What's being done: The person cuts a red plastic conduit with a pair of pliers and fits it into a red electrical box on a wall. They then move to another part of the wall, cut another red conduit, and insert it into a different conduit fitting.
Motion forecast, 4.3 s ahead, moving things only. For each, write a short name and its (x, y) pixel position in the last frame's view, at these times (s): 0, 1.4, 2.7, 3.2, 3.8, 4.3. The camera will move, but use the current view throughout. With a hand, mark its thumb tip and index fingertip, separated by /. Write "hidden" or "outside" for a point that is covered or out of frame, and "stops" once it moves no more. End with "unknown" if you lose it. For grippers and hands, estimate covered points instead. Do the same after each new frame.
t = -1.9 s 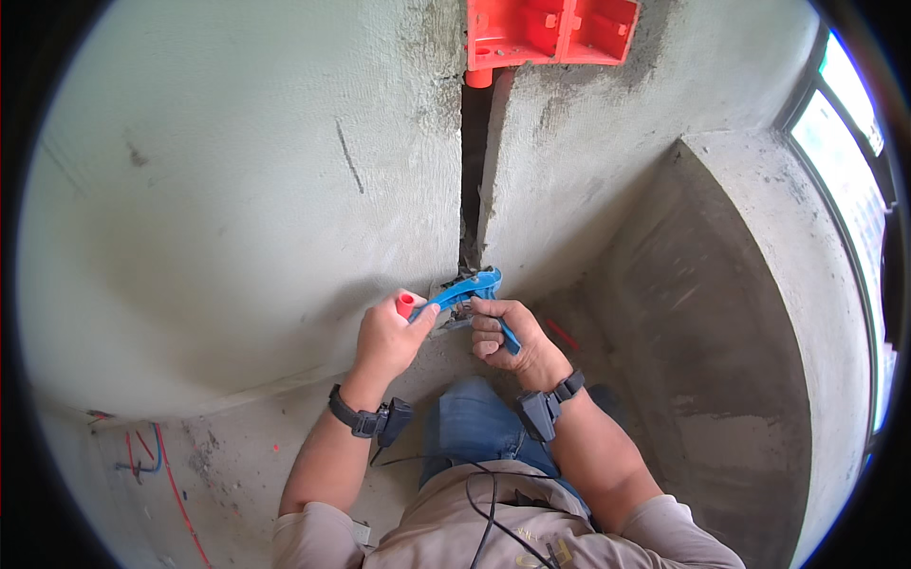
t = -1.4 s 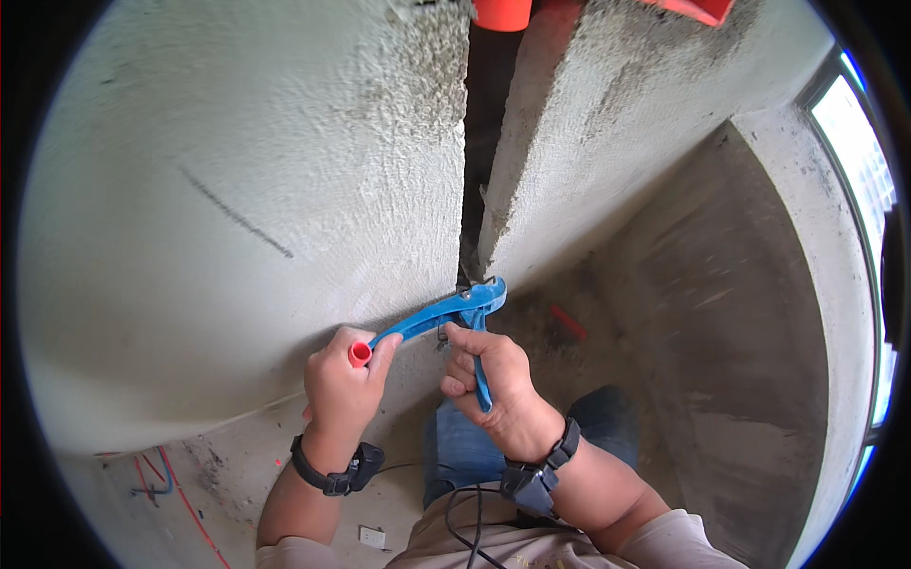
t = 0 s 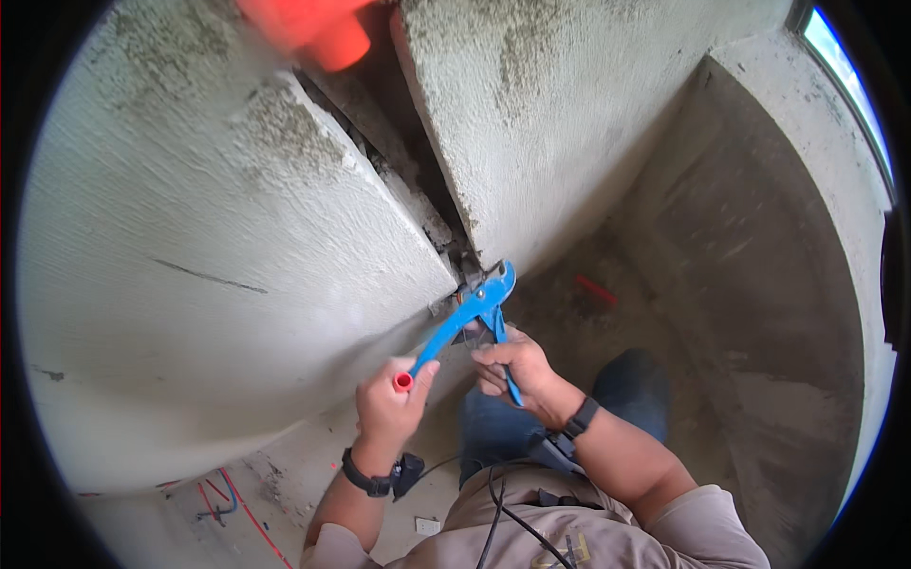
blue pipe-cutting pliers: (481, 303) (471, 313) (753, 366) (746, 362) (724, 364) (714, 398)
long red plastic conduit: (403, 383) (379, 385) (444, 260) (437, 242) (591, 297) (560, 342)
left hand: (433, 368)/(417, 371) (421, 374)/(403, 366) (411, 137)/(379, 105) (403, 113)/(378, 95) (485, 195)/(453, 149) (554, 347)/(577, 328)
right hand: (479, 351)/(470, 331) (471, 355)/(462, 344) (735, 405)/(732, 379) (728, 398)/(725, 376) (710, 398)/(707, 376) (702, 417)/(703, 409)

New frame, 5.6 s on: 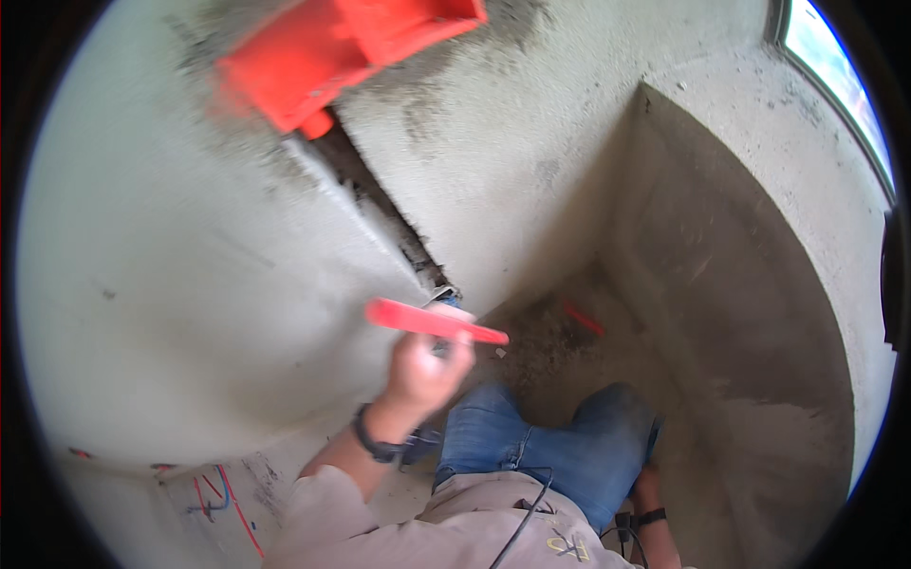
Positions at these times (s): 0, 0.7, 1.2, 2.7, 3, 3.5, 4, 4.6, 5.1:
blue pipe-cutting pliers: (652, 438) (672, 400) (310, 141) hidden hidden (541, 378) stops
long red plastic conduit: (437, 324) (384, 229) (391, 222) (357, 254) (378, 225) (381, 224) (379, 209) stops
left hand: (465, 336)/(462, 321) (401, 240)/(387, 224) (405, 231)/(387, 217) (330, 211)/(288, 190) (367, 190)/(299, 148) (353, 196)/(354, 173) (397, 209)/(358, 160) (357, 241)/(357, 209) (393, 220)/(357, 159)
right hand: (630, 466)/(633, 466) (659, 432)/(674, 407) (525, 190)/(435, 86) (478, 335)/(474, 337) (438, 295)/(433, 302) (437, 281)/(429, 291) stops

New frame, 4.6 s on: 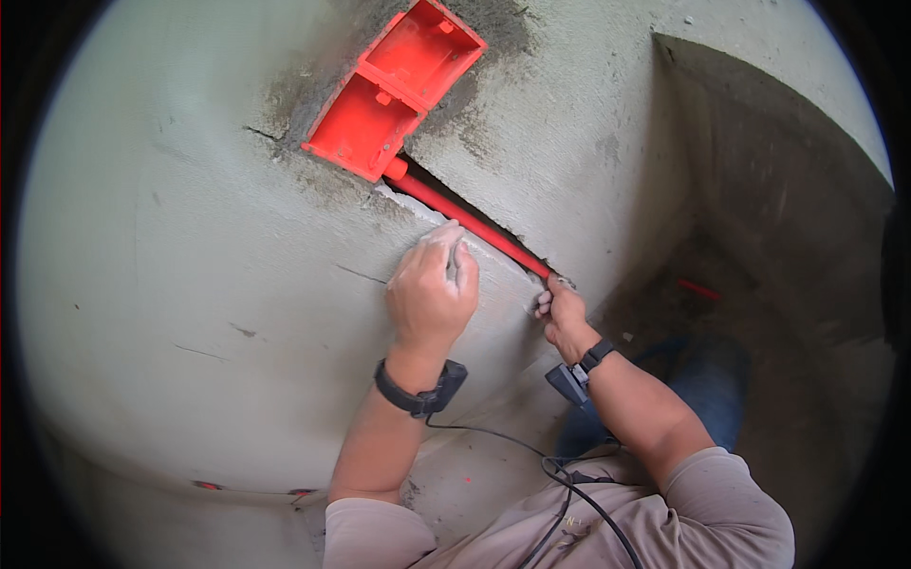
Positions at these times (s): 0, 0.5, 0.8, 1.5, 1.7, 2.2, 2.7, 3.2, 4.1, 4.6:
left hand: (461, 250)/(454, 224) (486, 226)/(441, 184) (514, 218)/(428, 182) (512, 220)/(435, 189) (513, 225)/(441, 194) (461, 227)/(432, 205) (422, 211)/(428, 195) (477, 257)/(461, 217) (429, 219)/(411, 194) (425, 202)/(399, 175)

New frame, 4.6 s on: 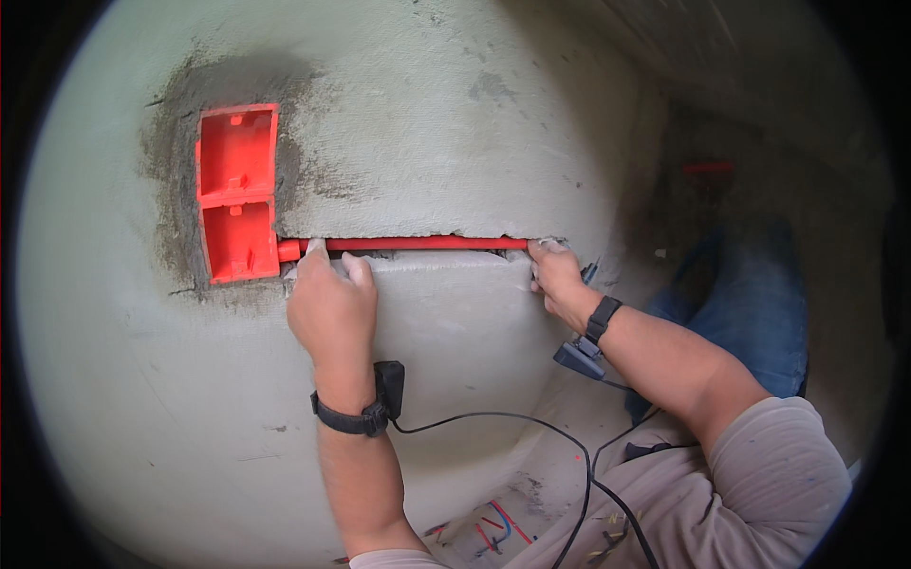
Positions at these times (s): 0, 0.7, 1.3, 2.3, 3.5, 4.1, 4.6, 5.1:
long red plastic conduit: (417, 243) (395, 248) (372, 252) (390, 249) (441, 220) (398, 247) (408, 249) (402, 254)
left hand: (346, 256)/(315, 244) (348, 261)/(315, 245) (362, 292)/(324, 274) (364, 215)/(347, 242) (367, 212)/(376, 212) (380, 189)/(400, 202) (392, 179)/(369, 208) (382, 199)/(368, 216)
right hand: (531, 240)/(527, 255) (484, 269)/(486, 256) (409, 293)/(389, 229) (397, 297)/(399, 286) (545, 241)/(550, 252) (348, 252)/(325, 216) (358, 235)/(333, 203) (348, 254)/(331, 200)

